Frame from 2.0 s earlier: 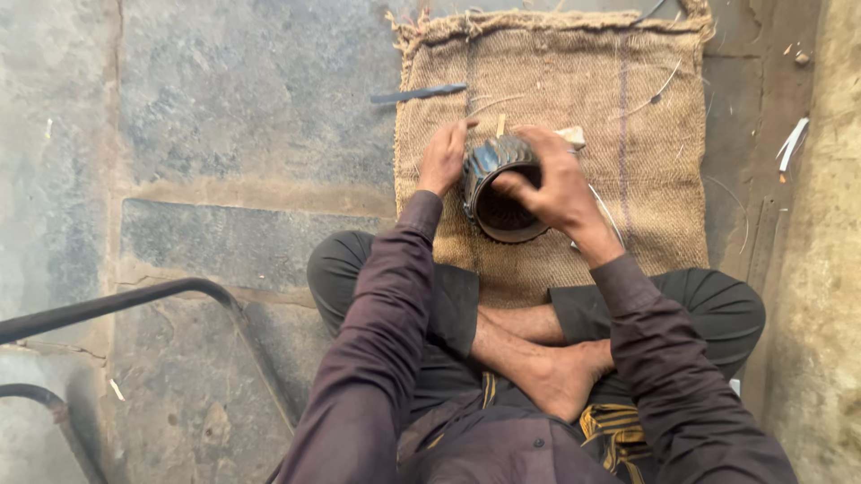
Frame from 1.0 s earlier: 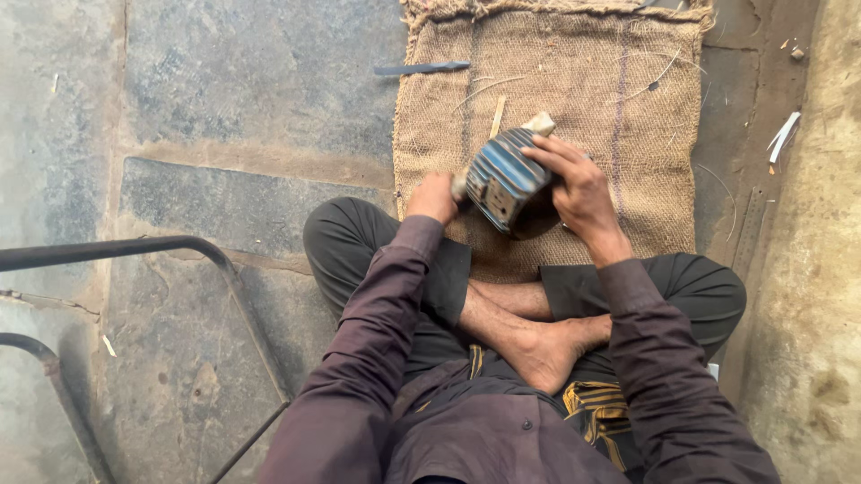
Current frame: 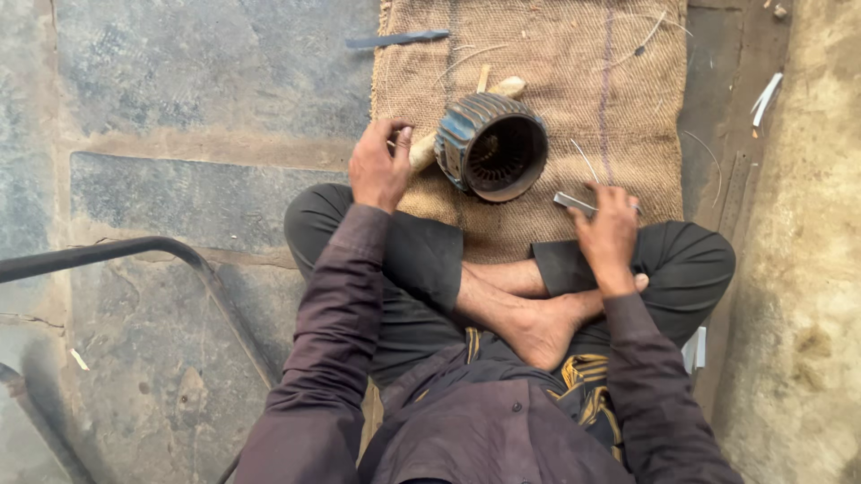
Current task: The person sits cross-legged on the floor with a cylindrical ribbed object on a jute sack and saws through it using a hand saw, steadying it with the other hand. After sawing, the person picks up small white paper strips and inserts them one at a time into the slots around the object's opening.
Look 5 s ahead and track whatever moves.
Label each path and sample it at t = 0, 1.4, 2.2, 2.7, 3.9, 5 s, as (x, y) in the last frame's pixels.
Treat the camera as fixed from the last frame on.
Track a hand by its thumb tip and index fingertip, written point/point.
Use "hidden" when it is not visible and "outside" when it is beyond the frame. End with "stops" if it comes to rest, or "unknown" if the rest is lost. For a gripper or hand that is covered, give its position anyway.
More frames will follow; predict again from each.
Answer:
folded white paper strip: (574, 204) (513, 177) (510, 177) hidden (511, 179) (514, 180)
left hand: (408, 134)/(405, 129) (469, 139)/(459, 97) (481, 149)/(472, 109) stops
right hand: (574, 214)/(588, 194) (519, 183)/(525, 176) (522, 182)/(527, 177) (519, 181)/(531, 179) (524, 188)/(530, 180) (526, 193)/(536, 180)

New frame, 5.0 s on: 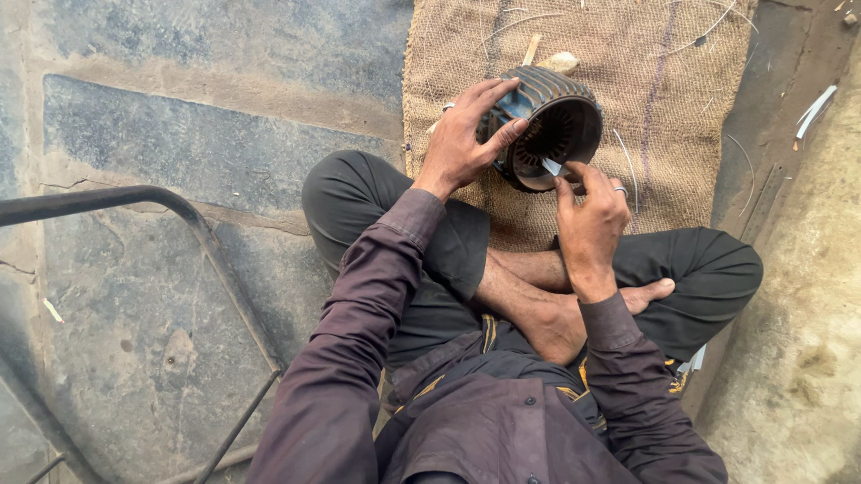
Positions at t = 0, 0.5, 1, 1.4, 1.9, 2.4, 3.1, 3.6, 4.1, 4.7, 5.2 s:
ribbed blue motor stator housing: (543, 128) (543, 129) (544, 129) (542, 127) (542, 128) (541, 128) (538, 130) (533, 129) (530, 129) (523, 130) (519, 128)
thin white sliver: (630, 164) (630, 164) (630, 164) (630, 164) (630, 164) (630, 164) (630, 164) (622, 165) (659, 196) hidden hidden
left hand: (523, 128)/(514, 82) (523, 127)/(514, 81) (523, 126)/(514, 81) (523, 126)/(513, 80) (523, 127)/(513, 80) (521, 126)/(512, 80) (516, 126)/(507, 80) (510, 124)/(501, 77) (506, 124)/(497, 79) (497, 121)/(491, 78) (491, 118)/(485, 76)
right hand: (557, 180)/(570, 168) (557, 176)/(564, 171) (554, 183)/(561, 171) (538, 194)/(548, 175) (531, 192)/(544, 169) (543, 213)/(551, 195) (558, 198)/(565, 194) (609, 159)/(615, 156) (660, 182)/(654, 182) (659, 265)/(647, 264) outside

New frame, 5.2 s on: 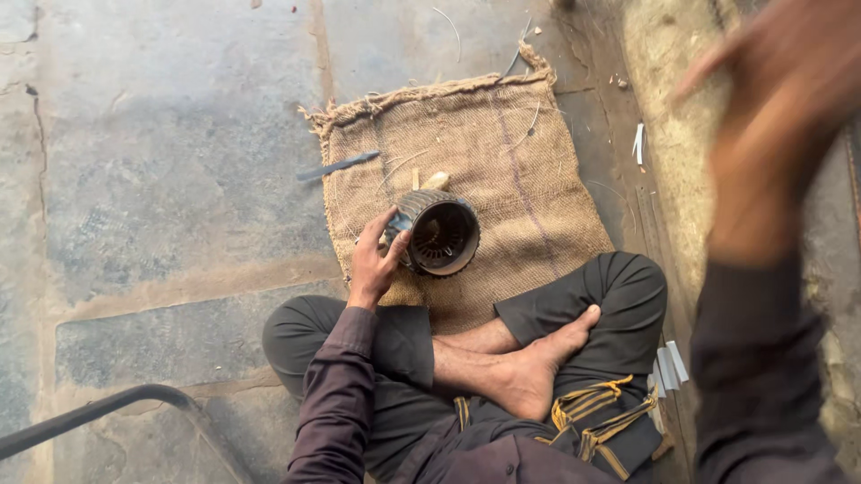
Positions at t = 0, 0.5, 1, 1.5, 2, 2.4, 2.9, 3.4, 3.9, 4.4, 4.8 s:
ribbed blue motor stator housing: (433, 233) (421, 233) (412, 230) (418, 232) (420, 232) (420, 232) (418, 232) (418, 231) (418, 232) (423, 233) (429, 232)
bunch of white paper strips: (669, 368) (669, 368) (653, 374) (655, 375) (665, 365) (653, 378) (647, 404) (653, 392) (648, 398) (655, 398) (673, 338)
left hand: (407, 234)/(393, 207) (385, 234)/(376, 212) (376, 237)/(366, 212) (382, 238)/(371, 214) (385, 239)/(375, 215) (384, 239)/(372, 214) (382, 238)/(372, 214) (382, 238)/(372, 214) (381, 239)/(371, 215) (385, 239)/(376, 217) (392, 242)/(379, 216)
right hand: outside (692, 401)/(690, 390) (653, 378)/(665, 373) (654, 362)/(663, 359) (644, 366)/(680, 348) (642, 369)/(656, 362) (644, 410)/(654, 410) (633, 406)/(669, 383) (651, 373)/(657, 373) (654, 383)/(668, 378) (667, 337)/(670, 326)

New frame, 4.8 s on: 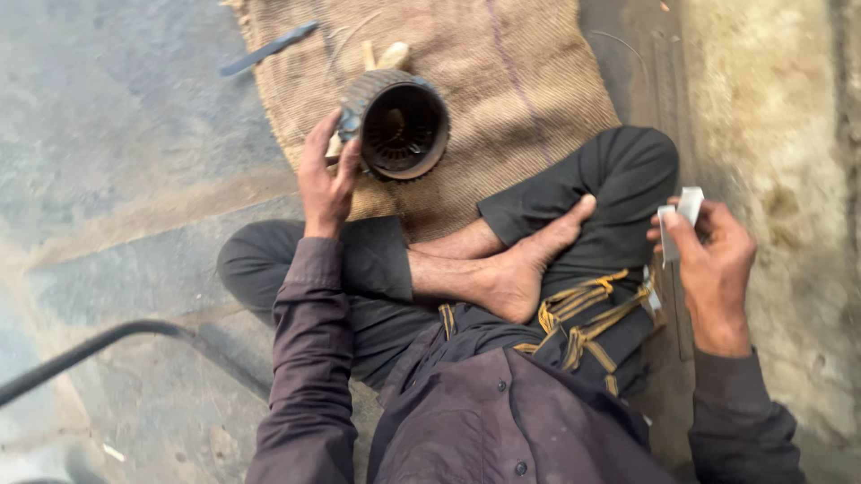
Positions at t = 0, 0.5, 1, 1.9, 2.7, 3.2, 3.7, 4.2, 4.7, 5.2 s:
bunch of white paper strips: (678, 222) (648, 284) (672, 292) (460, 190) (461, 178) stops
folded white paper strip: hidden hidden hidden hidden (462, 166) (448, 202) (459, 215) (453, 215) (476, 157) (451, 141)
left hand: (354, 143)/(335, 112) (347, 140)/(331, 111) (345, 141)/(329, 112) (360, 130)/(346, 104) (351, 130)/(336, 103) (447, 207)/(440, 188) (445, 209)/(444, 218) (443, 215)/(442, 200) (347, 96)/(338, 74) (352, 92)/(348, 76)
right hand: (672, 219)/(677, 206) (633, 281)/(651, 272) (677, 286)/(672, 279) (481, 185)/(473, 176) (481, 169)/(487, 162) (458, 204)/(450, 192) (455, 226)/(451, 201) (462, 223)/(460, 207) (472, 166)/(470, 144) (454, 146)/(456, 135)

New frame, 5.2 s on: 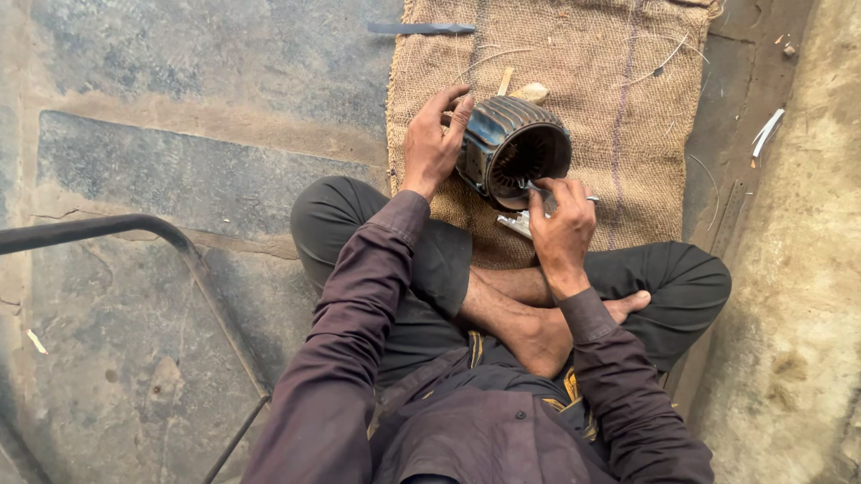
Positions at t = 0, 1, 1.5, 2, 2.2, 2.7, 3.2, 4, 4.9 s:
right hand: (533, 192)/(541, 184) (535, 185)/(542, 180) (530, 185)/(538, 178) (535, 183)/(543, 161) (528, 195)/(549, 162) (538, 190)/(546, 186) (544, 197)/(552, 188) (541, 193)/(548, 186) (537, 191)/(543, 187)

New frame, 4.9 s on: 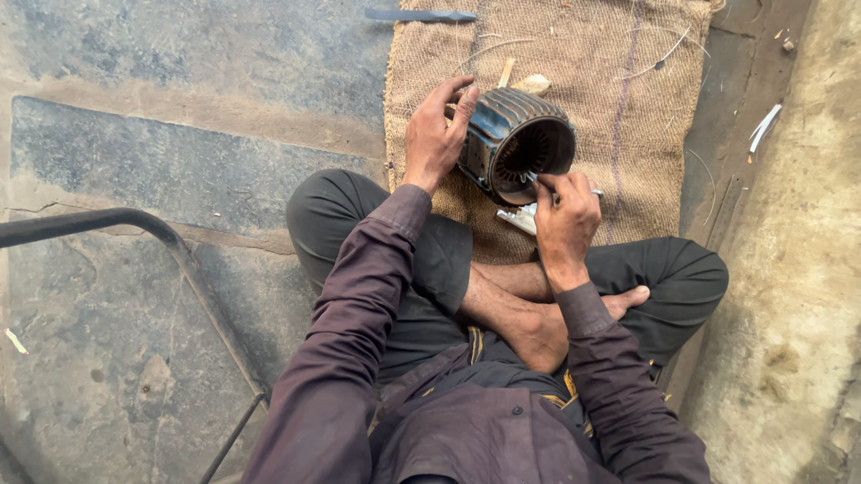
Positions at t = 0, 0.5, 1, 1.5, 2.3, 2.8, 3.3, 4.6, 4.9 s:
ribbed blue motor stator housing: (517, 147) (516, 145) (517, 147) (515, 147) (515, 147) (510, 148) (508, 148) (500, 160) (501, 154)
left hand: (474, 95)/(468, 79) (473, 95)/(469, 79) (472, 95)/(468, 79) (471, 94)/(467, 78) (471, 96)/(468, 79) (461, 83)/(464, 97) (458, 87)/(454, 80) (483, 99)/(480, 121) (477, 88)/(485, 110)
right hand: (536, 185)/(543, 181) (536, 187)/(541, 181) (530, 213)/(539, 190) (524, 212)/(534, 190) (531, 201)/(542, 185) (550, 193)/(547, 179) (557, 216)/(553, 202) (457, 195)/(471, 211) (461, 188)/(475, 201)

